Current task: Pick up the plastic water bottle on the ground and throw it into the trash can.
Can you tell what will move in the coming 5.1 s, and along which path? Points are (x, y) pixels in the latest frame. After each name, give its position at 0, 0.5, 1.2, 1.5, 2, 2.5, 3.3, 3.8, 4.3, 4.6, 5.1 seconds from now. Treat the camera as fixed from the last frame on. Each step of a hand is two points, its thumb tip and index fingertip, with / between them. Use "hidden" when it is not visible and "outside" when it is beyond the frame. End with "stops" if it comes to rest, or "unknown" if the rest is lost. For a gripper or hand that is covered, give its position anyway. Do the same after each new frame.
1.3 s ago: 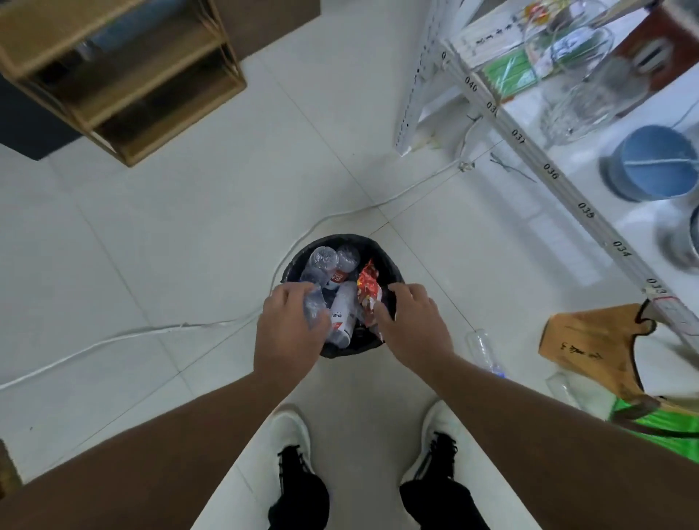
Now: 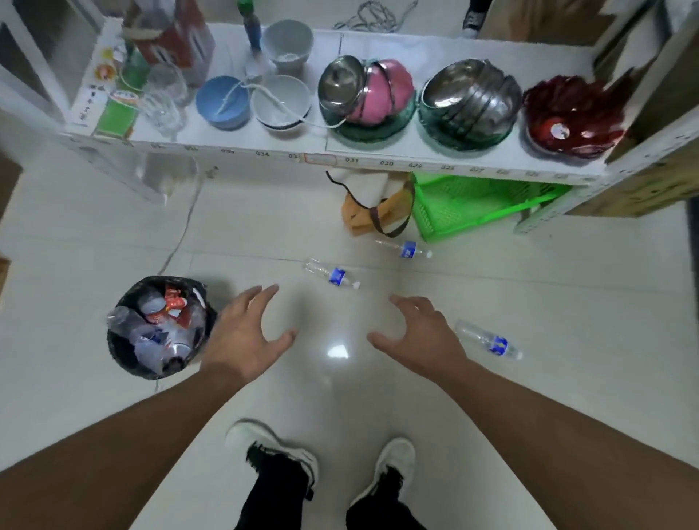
clear plastic water bottle with blue label: (331, 274) (331, 274) (331, 274) (330, 278) (363, 265) (325, 292) (27, 510) (80, 436) (155, 351) (176, 336) (157, 333)
clear plastic water bottle with blue label: (487, 341) (487, 341) (487, 341) (481, 338) (495, 313) (535, 322) (137, 441) (138, 347) (154, 310) (169, 313) (179, 302)
left hand: (295, 328)/(275, 284) (363, 304)/(357, 264) (335, 292)/(349, 269) (337, 290)/(346, 275) (387, 278)/(395, 252) (379, 307)/(373, 249) outside (56, 438)/(14, 439) (139, 341)/(114, 343) (160, 327)/(142, 330) (111, 332)/(106, 328)
right hand: (370, 333)/(390, 295) (449, 336)/(474, 310) (460, 345)/(472, 317) (455, 339)/(461, 319) (461, 311)/(473, 285) (477, 336)/(485, 285) (95, 513)/(97, 429) (124, 371)/(101, 329) (147, 323)/(129, 302) (164, 331)/(149, 306) (154, 338)/(149, 293)

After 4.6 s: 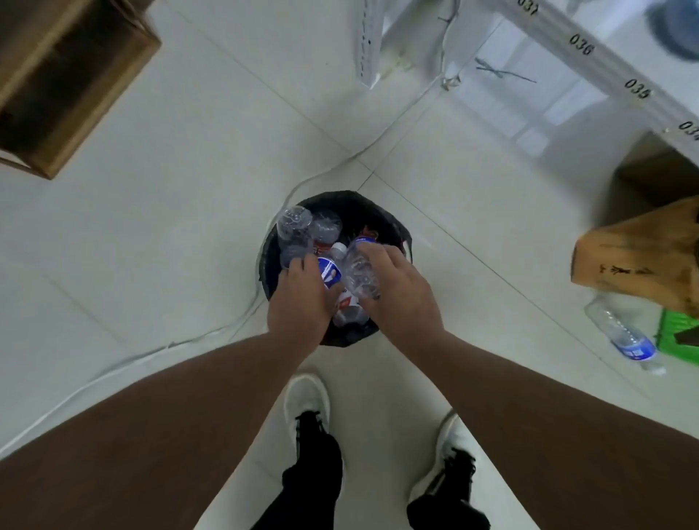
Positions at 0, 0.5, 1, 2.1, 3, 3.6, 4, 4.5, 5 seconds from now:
clear plastic water bottle with blue label: (322, 278) (319, 271) (316, 264) stops
clear plastic water bottle with blue label: (360, 266) (375, 253) stops
clear plastic water bottle with blue label: (625, 335) (625, 335) (625, 335) (625, 335) (625, 335) (614, 341) (696, 406) outside (519, 437)
left hand: (344, 281)/(316, 265) (310, 271)/(300, 254) (441, 318)/(406, 264) outside outside (599, 336)/(607, 316) (670, 411)/(686, 372) outside (463, 507)/(444, 420)
right hand: (359, 299)/(361, 252) (386, 338)/(406, 256) (549, 409)/(579, 298) outside outside (630, 368)/(646, 356) outside outside (594, 497)/(592, 401)

